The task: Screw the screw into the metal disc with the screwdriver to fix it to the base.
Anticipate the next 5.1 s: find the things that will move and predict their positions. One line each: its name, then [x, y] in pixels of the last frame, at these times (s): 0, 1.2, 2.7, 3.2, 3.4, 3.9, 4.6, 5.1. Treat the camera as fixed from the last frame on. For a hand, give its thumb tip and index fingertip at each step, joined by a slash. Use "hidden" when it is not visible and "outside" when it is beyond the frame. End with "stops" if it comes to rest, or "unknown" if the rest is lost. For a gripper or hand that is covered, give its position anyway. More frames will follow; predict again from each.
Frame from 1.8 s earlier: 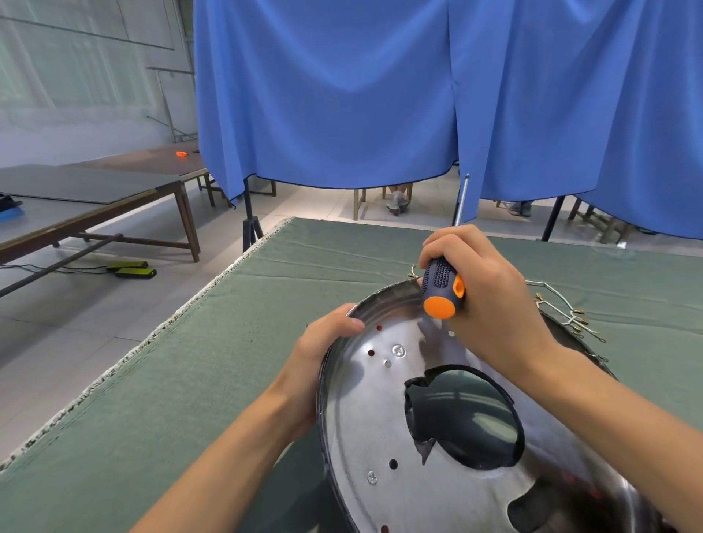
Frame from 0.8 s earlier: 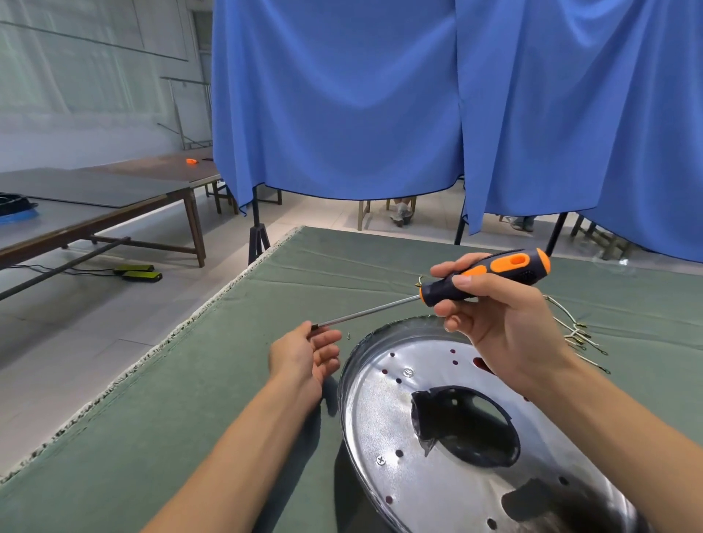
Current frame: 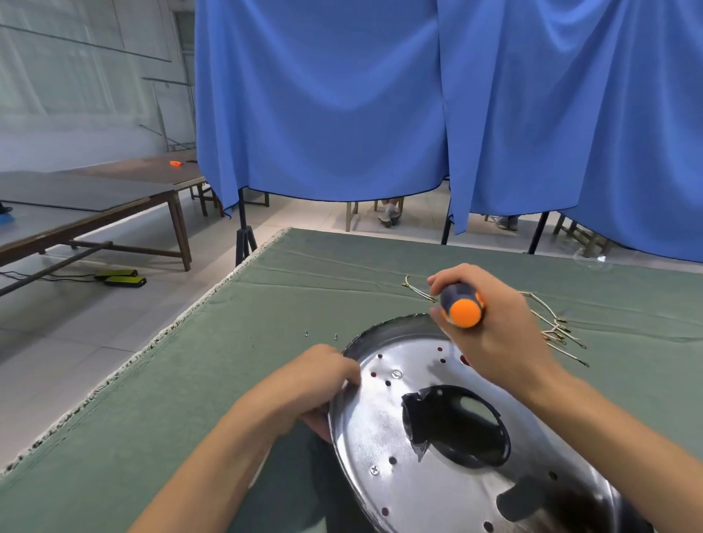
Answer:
black and orange screwdriver: [460, 301] [479, 261] [477, 238] [481, 227] [482, 220] [466, 254] [455, 256] [461, 260]
perforated metal disc: [464, 431] [447, 351] [452, 366] [455, 365] [457, 364] [448, 367] [441, 371] [437, 376]
red plastic ring base: hidden hidden [466, 373] [467, 373] [467, 371] [442, 354] [426, 337] [422, 340]
small silver screw: [373, 470] [353, 400] [341, 401] [343, 399] [345, 397] [345, 402] [332, 398] [328, 399]
left hand: [357, 380]/[356, 389] [345, 331]/[362, 316] [346, 351]/[374, 284] [342, 357]/[380, 288] [340, 360]/[379, 289] [356, 282]/[368, 274] [329, 284]/[345, 266] [319, 286]/[344, 261]
right hand: [438, 308]/[433, 294] [447, 271]/[449, 253] [438, 276]/[440, 261] [438, 275]/[439, 261] [437, 274]/[439, 261] [428, 259]/[427, 242] [440, 238]/[436, 242] [449, 255]/[442, 247]

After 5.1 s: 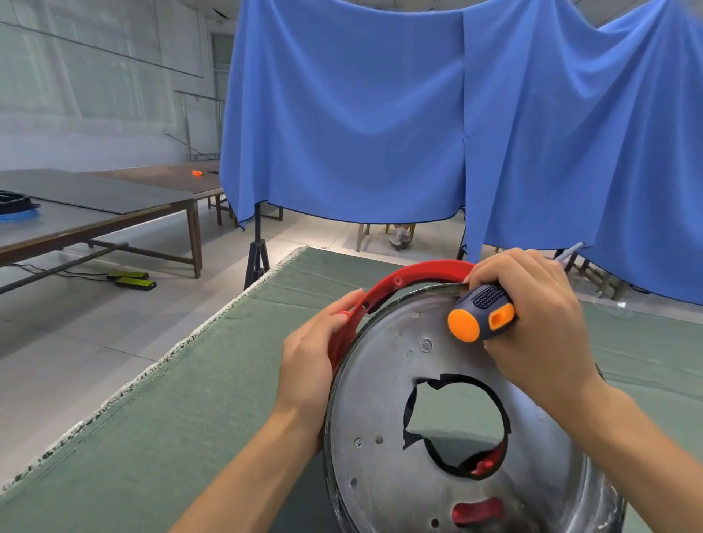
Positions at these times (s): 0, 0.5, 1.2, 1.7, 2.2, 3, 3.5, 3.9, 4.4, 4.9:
black and orange screwdriver: [492, 303] [478, 288] [530, 240] [495, 291] [486, 292] [484, 297] [408, 268] [439, 278] [424, 283] [437, 284]
perforated metal disc: [466, 424] [480, 414] [424, 373] [422, 370] [419, 369] [420, 370] [423, 374] [429, 384] [431, 389] [435, 390]
red plastic ring base: [448, 382] [481, 422] hidden hidden hidden [408, 411] [414, 419] [418, 429] [421, 437] [427, 443]
small silver screw: [358, 443] [377, 456] [366, 422] [371, 422] [370, 420] [373, 420] [378, 431] [383, 430] [392, 444] hidden
left hand: [345, 316]/[373, 293] [374, 321]/[403, 316] [340, 363]/[340, 353] [344, 361]/[342, 355] [338, 361]/[333, 357] [338, 362]/[335, 354] [341, 369]/[332, 364] [341, 374]/[342, 369] [347, 339]/[343, 325] [413, 366]/[416, 392]
right hand: [480, 297]/[474, 289] [468, 288]/[457, 276] [485, 203]/[504, 244] [482, 248]/[483, 287] [480, 245]/[475, 277] [478, 248]/[472, 281] [372, 228]/[403, 250] [402, 247]/[427, 267] [384, 217]/[421, 257] [398, 148]/[465, 183]

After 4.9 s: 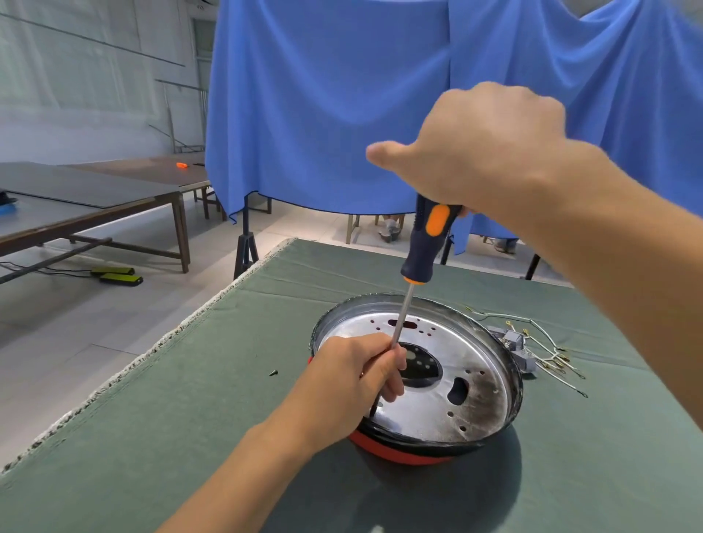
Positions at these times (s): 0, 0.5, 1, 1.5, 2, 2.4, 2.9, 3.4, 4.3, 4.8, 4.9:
black and orange screwdriver: [417, 267] [414, 262] [410, 264] [391, 274] [403, 270] [405, 269] [414, 268] [417, 270] [432, 241] [496, 264] [493, 269]
small silver screw: hidden hidden hidden hidden [382, 422] hidden hidden hidden [378, 418] [338, 306] [333, 291]
left hand: [397, 348]/[399, 372] [402, 364]/[394, 384] [400, 380]/[394, 384] [397, 381]/[393, 386] [360, 394]/[371, 397] [362, 396]/[374, 408] [377, 404]/[371, 406] [372, 406]/[380, 403] [369, 405]/[378, 408] [367, 348]/[369, 354] [328, 306]/[338, 312]
right hand: [378, 135]/[442, 169] [360, 216]/[422, 196] [382, 172]/[440, 181] [379, 194]/[373, 187] [357, 216]/[391, 202] [349, 199]/[402, 189] [413, 171]/[402, 182] [376, 201]/[413, 190] [434, 131]/[439, 139] [539, 201]/[553, 212] [535, 223]/[554, 240]

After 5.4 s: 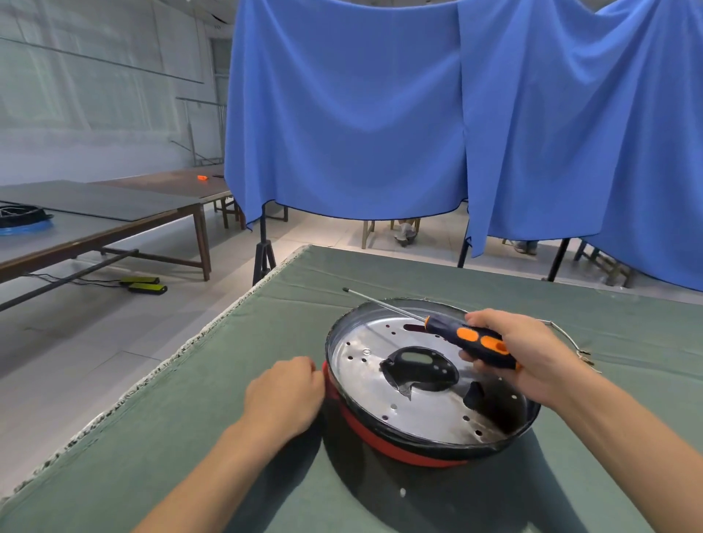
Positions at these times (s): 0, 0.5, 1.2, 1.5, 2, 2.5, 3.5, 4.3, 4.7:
black and orange screwdriver: [442, 327] [418, 343] [429, 311] [454, 307] [504, 297] [473, 295] [431, 292] [472, 300] [455, 305]
perforated metal disc: [427, 374] [425, 376] [446, 383] [473, 378] [523, 364] [501, 361] [463, 353] [494, 371] [470, 376]
red plastic ring base: [409, 420] [410, 420] [428, 384] [435, 369] [441, 365] [437, 376] [438, 377] [426, 379] [423, 373]
left hand: [310, 364]/[309, 383] [340, 346]/[340, 361] [345, 309]/[362, 307] [351, 337]/[353, 330] [355, 349]/[360, 329] [353, 330]/[362, 321] [333, 322]/[362, 314] [343, 324]/[354, 313] [345, 322]/[352, 312]
right hand: [458, 321]/[458, 326] [421, 368]/[430, 364] [394, 341]/[415, 326] [417, 337]/[438, 322] [462, 320]/[474, 312] [438, 325]/[449, 316] [403, 325]/[414, 318] [435, 327]/[444, 323] [417, 330]/[425, 330]

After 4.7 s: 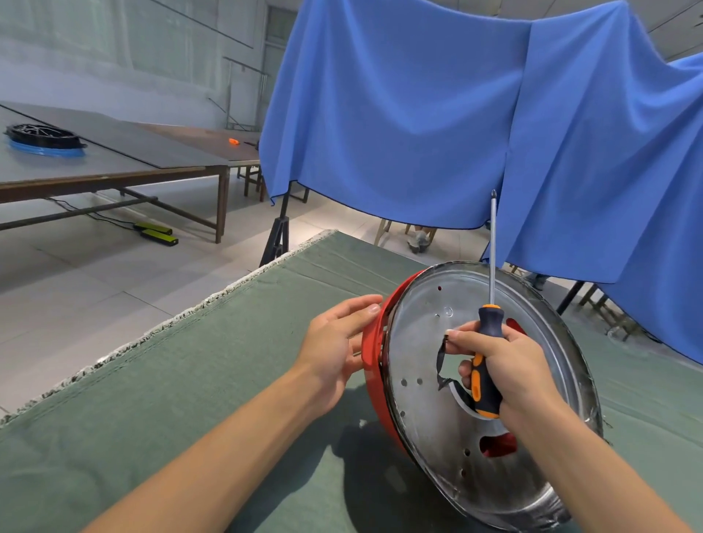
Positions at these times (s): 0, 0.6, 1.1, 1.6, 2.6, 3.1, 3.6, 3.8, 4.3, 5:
black and orange screwdriver: [490, 319] [466, 316] [471, 310] stops
perforated metal disc: [490, 390] [467, 389] [474, 380] [474, 372] [475, 369] [474, 372] stops
red plastic ring base: [456, 376] [463, 380] [468, 374] stops
left hand: [379, 311]/[387, 303] [368, 313]/[387, 303] stops
right hand: [446, 335]/[453, 336] [426, 333]/[437, 336] [433, 325]/[442, 331] [427, 328]/[437, 331] [430, 323]/[437, 327] [428, 323]/[436, 328] [427, 322]/[438, 328] [428, 324]/[438, 330] stops

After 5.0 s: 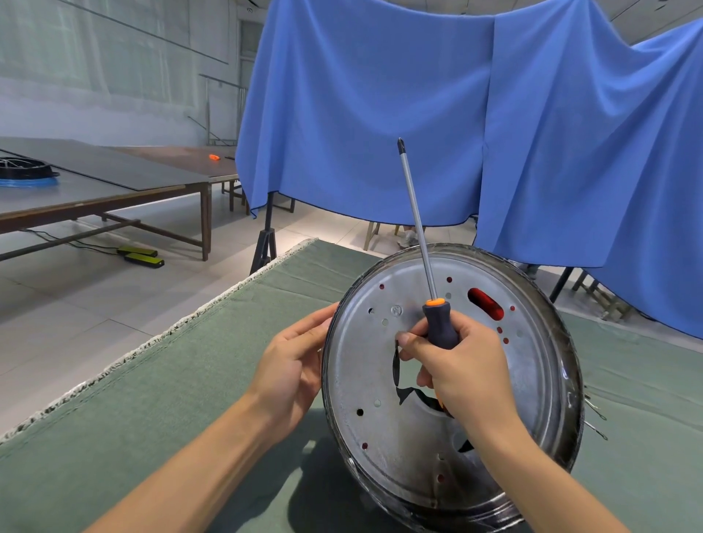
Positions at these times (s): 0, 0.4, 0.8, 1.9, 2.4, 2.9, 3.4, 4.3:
black and orange screwdriver: [437, 313] [429, 313] [420, 326] [418, 355] [443, 356] [429, 363] [440, 354] [433, 361]
perforated metal disc: [450, 385] [441, 387] [441, 403] [457, 404] [474, 409] [470, 425] [474, 405] [470, 409]
red plastic ring base: [446, 378] [434, 381] [423, 395] [445, 400] [464, 408] [457, 421] [460, 401] [460, 406]
left hand: [332, 327]/[355, 307] [332, 325]/[350, 308] [336, 340]/[355, 331] [354, 395]/[380, 380] [371, 394]/[384, 344] [358, 365]/[368, 348] [348, 349]/[373, 344] [347, 343]/[386, 341]
right hand: [401, 333]/[411, 343] [394, 335]/[403, 342] [388, 353]/[400, 356] [402, 390]/[413, 365] [412, 395]/[431, 364] [396, 408]/[413, 371] [409, 398]/[428, 367] [401, 403]/[423, 373]

